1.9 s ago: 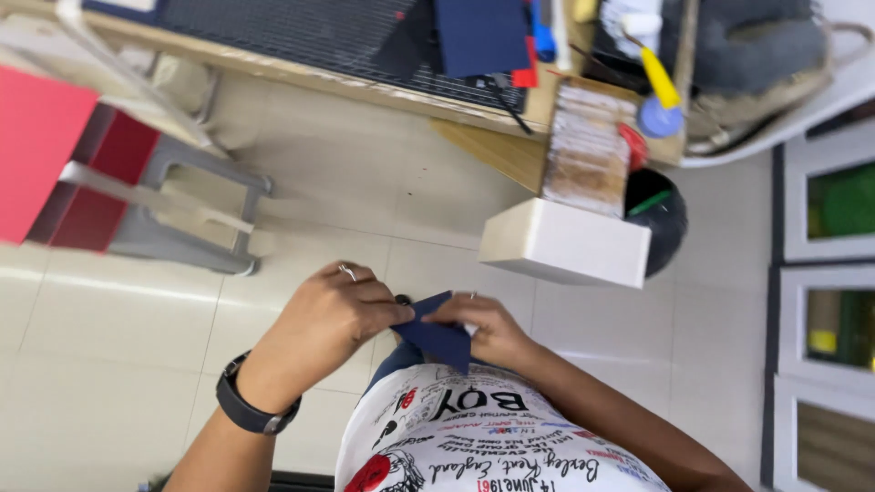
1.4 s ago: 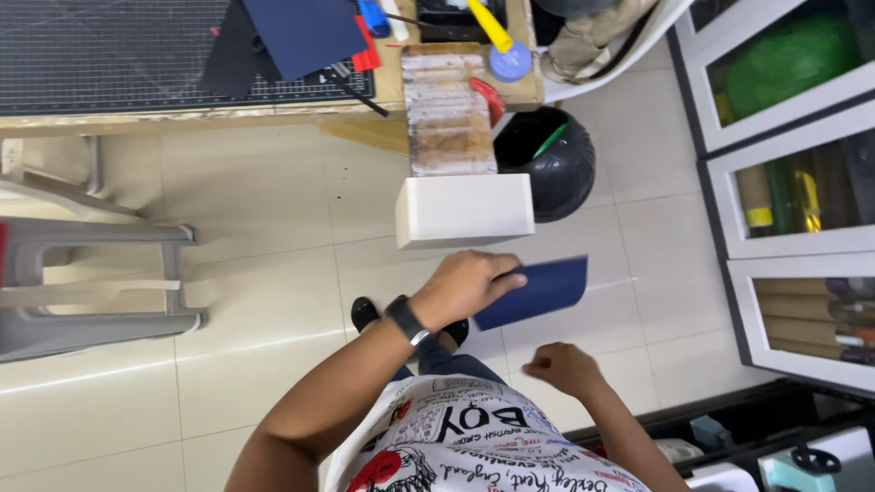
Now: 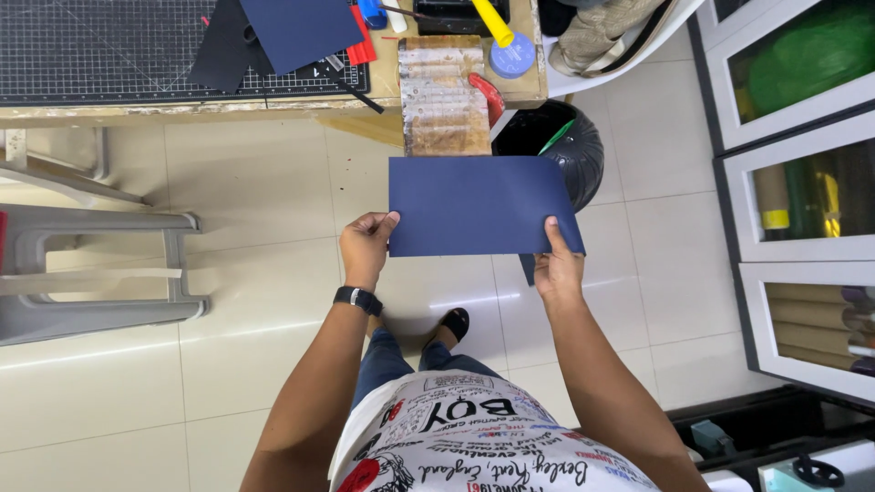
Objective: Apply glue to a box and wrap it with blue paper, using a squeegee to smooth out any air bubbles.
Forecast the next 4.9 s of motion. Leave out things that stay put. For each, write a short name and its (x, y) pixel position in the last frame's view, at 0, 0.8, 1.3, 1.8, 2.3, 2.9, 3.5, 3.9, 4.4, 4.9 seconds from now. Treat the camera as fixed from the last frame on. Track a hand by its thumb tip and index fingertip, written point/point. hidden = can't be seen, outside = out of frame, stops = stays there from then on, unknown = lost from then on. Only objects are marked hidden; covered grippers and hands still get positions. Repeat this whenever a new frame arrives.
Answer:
navy blue paper sheet: (481, 206) (478, 208) (472, 209) (471, 208) (468, 207) (469, 206) (468, 205) (469, 205) (469, 207) (457, 199)
left hand: (394, 216)/(393, 220) (398, 216)/(398, 218) (398, 217)/(398, 218) (398, 216)/(399, 218) (408, 240)/(386, 232) (406, 242)/(387, 230) (404, 242)/(385, 232) (405, 243)/(385, 230) (405, 242)/(385, 229) (300, 217)/(309, 202)
right hand: (546, 216)/(557, 218) (545, 218)/(554, 225) (544, 217)/(551, 226) (544, 220)/(554, 230) (525, 232)/(530, 243) (524, 229)/(530, 236) (524, 228)/(531, 234) (525, 228)/(530, 232) (527, 232)/(528, 246) (454, 180)/(447, 178)

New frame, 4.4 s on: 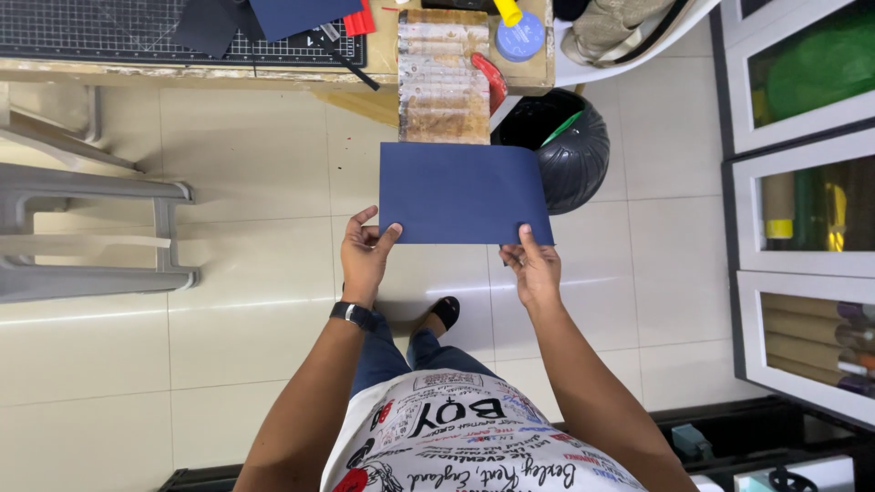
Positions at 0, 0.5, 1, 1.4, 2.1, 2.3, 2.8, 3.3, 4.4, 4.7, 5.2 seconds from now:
white cardboard box: hidden (382, 200) (382, 200) (382, 200) (385, 186) (386, 182) (388, 186) (387, 187) hidden hidden (388, 218)
red plastic squeegee: (360, 19) (360, 19) outside (365, 16) (424, 203) (401, 162) (399, 154) (391, 201) (392, 149) (396, 194) (392, 174)
navy blue paper sheet: (304, 15) (304, 15) outside outside stops
left hand: (394, 227)/(374, 212) (285, 194)/(295, 179) (304, 53)/(293, 19) (298, 94)/(284, 65) (387, 180)/(394, 188) (373, 174)/(393, 187) (370, 188)/(385, 203) (378, 206)/(393, 192) (391, 235)/(390, 189) (403, 236)/(396, 155) (407, 237)/(400, 158)
right hand: (522, 225)/(522, 240) (446, 165)/(440, 162) (349, 27)/outside (370, 39)/(384, 14) (431, 206)/(429, 193) (408, 170)/(409, 159) (404, 170)/(407, 159) (404, 201)/(403, 191) (399, 162)/(400, 151) (406, 192)/(405, 183) (404, 185)/(402, 176)

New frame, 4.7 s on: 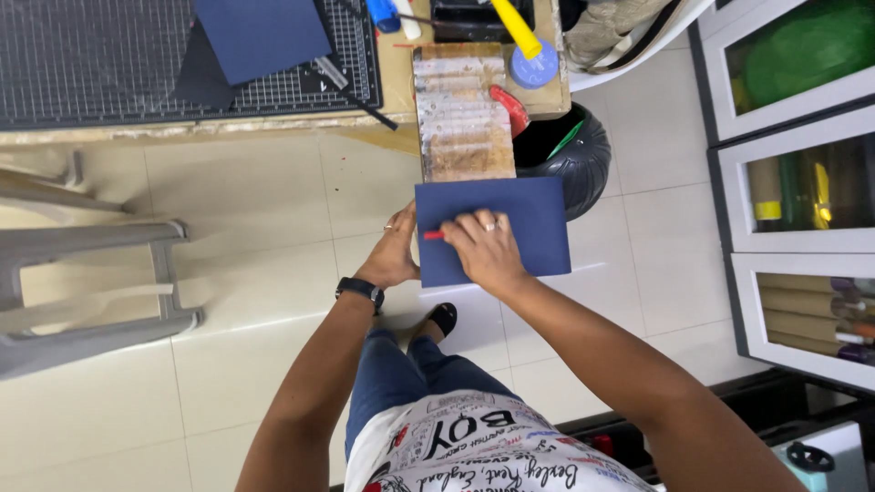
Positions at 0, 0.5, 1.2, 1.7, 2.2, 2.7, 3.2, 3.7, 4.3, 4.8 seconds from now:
navy blue paper sheet: (494, 231) (486, 227) (485, 225) (474, 228) (462, 233) (462, 227) (457, 232) (462, 226) (451, 227) (460, 225)
white cardboard box: hidden (415, 249) (408, 250) (404, 251) (392, 255) (388, 249) hidden hidden hidden hidden
red plastic squeegee: (435, 235) (427, 214) (430, 220) (455, 213) (486, 193) (538, 212) (448, 247) (397, 256) (505, 230) (509, 192)
left hand: (441, 274)/(426, 192) (443, 273)/(427, 193) (441, 272)/(428, 192) (431, 274)/(411, 199) (423, 275)/(403, 197) (415, 275)/(392, 199) (410, 268)/(390, 201) (412, 269)/(390, 203) (407, 272)/(389, 200) (404, 279)/(390, 204)
right hand: (445, 233)/(441, 223) (440, 224)/(436, 215) (441, 222)/(440, 214) (465, 224)/(471, 203) (491, 208)/(501, 190) (516, 226)/(536, 213) (446, 259)/(454, 246) (413, 270)/(416, 253) (502, 247)/(515, 233) (515, 204)/(516, 190)

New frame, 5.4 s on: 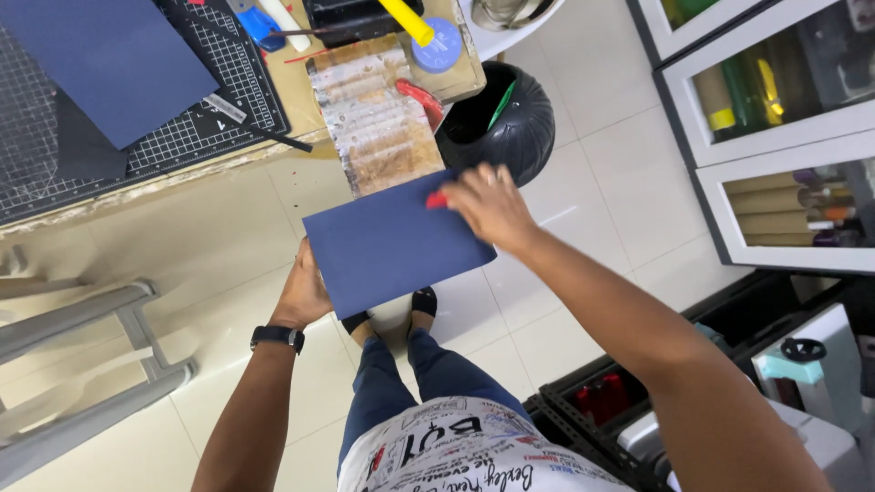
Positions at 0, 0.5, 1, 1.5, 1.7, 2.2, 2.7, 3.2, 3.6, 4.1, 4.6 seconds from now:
navy blue paper sheet: (399, 242) (399, 242) (397, 245) (399, 253) (398, 245) (397, 244) (435, 239) stops
red plastic squeegee: (437, 201) (426, 260) (433, 246) (398, 211) (404, 270) (367, 224) (398, 246) (366, 214) (357, 231) (366, 217) (402, 200)
left hand: (368, 296)/(333, 221) (365, 299)/(329, 225) (365, 302)/(328, 225) (365, 300)/(327, 225) (366, 298)/(327, 224) (365, 297)/(327, 224) (403, 290)/(364, 215) stops
right hand: (450, 213)/(445, 202) (440, 245)/(430, 237) (446, 236)/(439, 231) (415, 213)/(407, 206) (417, 254)/(409, 250) (385, 226)/(376, 221) (414, 240)/(405, 234) (385, 220)/(375, 213) (378, 231)/(366, 227) (382, 220)/(372, 212) (411, 202)/(410, 191)

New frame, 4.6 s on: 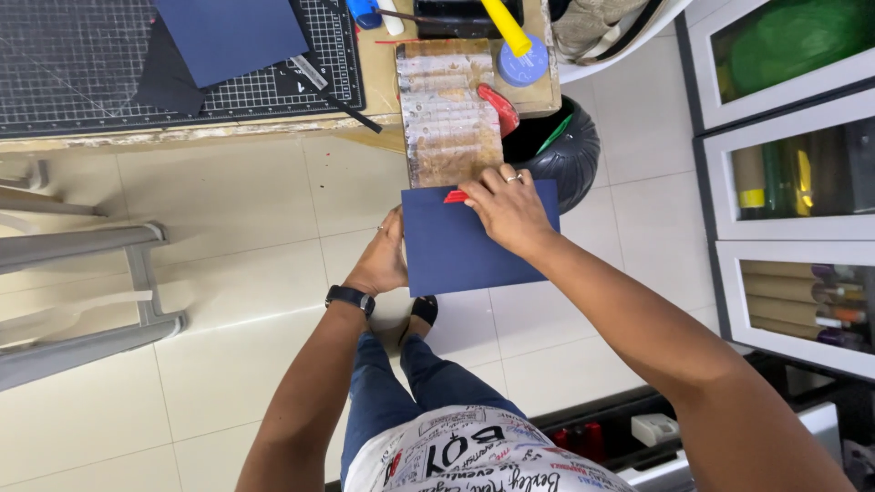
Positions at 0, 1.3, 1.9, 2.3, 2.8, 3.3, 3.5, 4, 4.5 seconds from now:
navy blue paper sheet: (480, 238) (474, 249) (475, 250) (474, 250) (473, 246) (462, 242) (465, 237) (451, 249) (448, 235)
white cardboard box: hidden hidden hidden hidden (396, 263) (385, 263) (381, 265) (371, 273) (366, 260)
red plastic squeegee: (455, 197) (453, 207) (411, 214) (452, 223) (493, 207) (527, 202) (396, 252) (484, 251) (532, 250)
left hand: (434, 281)/(417, 199) (427, 293)/(410, 212) (426, 290)/(411, 212) (424, 291)/(409, 210) (424, 292)/(410, 209) (412, 294)/(397, 209) (406, 287)/(394, 210) (399, 289)/(390, 215) (395, 287)/(379, 211)
right hand: (465, 200)/(465, 189) (464, 213)/(462, 201) (422, 216)/(422, 208) (465, 232)/(465, 202) (491, 225)/(500, 199) (509, 225)/(527, 200) (417, 269)/(421, 244) (487, 265)/(500, 243) (516, 272)/(526, 253)

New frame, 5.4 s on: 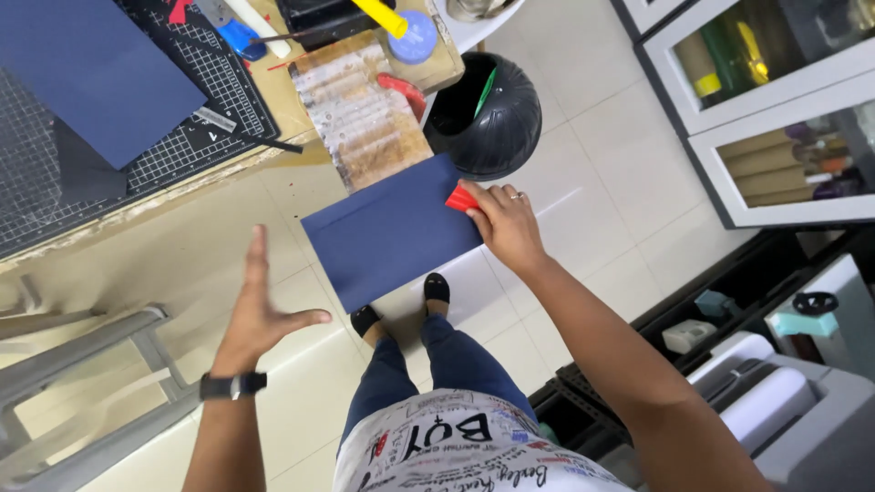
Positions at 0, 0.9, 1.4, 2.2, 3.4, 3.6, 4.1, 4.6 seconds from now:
red plastic squeegee: (461, 198) (439, 192) (420, 170) (418, 174) (352, 191) (414, 197) (381, 227) (444, 217)
left hand: (333, 308)/(265, 220) (434, 252)/(429, 214) (433, 252)/(427, 219) (444, 256)/(430, 218) (444, 256)/(430, 221) (441, 257)/(432, 230) stops
right hand: (466, 208)/(460, 181) (450, 197)/(435, 185) (431, 174)/(418, 161) (428, 177)/(420, 163) (369, 195)/(352, 179) (426, 200)/(413, 190) (391, 215)/(377, 210) (456, 213)/(444, 207)

